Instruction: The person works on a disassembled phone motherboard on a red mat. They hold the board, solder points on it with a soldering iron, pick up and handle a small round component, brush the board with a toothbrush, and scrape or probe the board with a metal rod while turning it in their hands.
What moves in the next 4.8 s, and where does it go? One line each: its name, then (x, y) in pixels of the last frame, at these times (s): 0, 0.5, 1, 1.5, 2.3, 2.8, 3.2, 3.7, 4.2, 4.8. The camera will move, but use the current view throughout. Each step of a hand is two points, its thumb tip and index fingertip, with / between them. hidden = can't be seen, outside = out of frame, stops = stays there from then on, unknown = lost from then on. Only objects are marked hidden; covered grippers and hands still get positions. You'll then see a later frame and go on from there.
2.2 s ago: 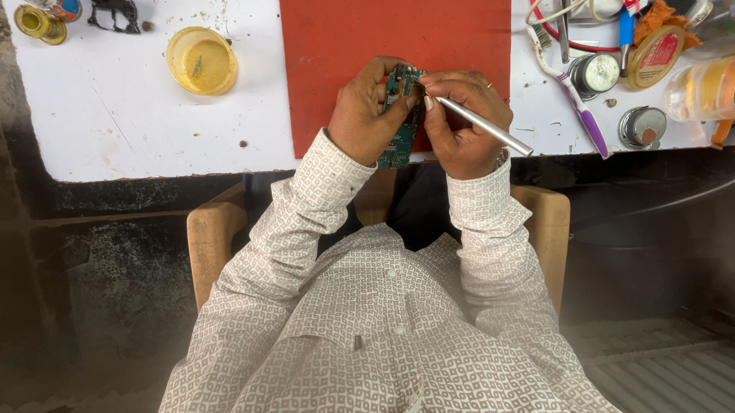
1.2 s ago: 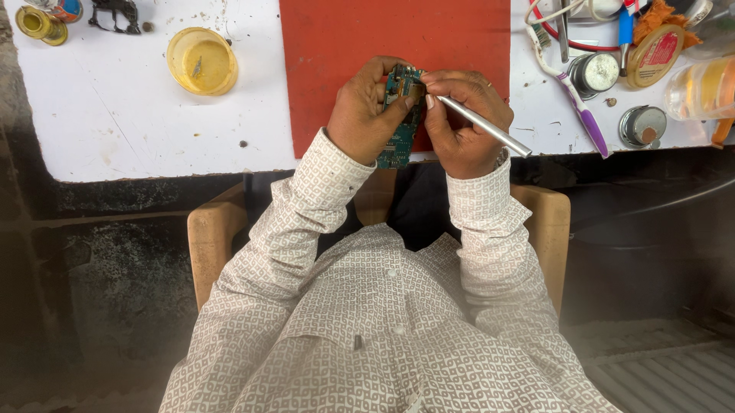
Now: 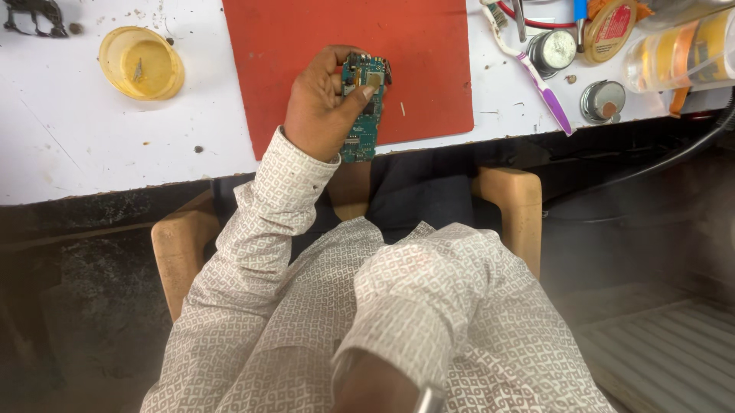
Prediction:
silver metal craft knife: hidden (486, 106) (446, 107) (436, 108) stops
right hand: (399, 388)/outside (484, 102)/(442, 79) (399, 79)/(401, 67) (393, 79)/(391, 68) stops

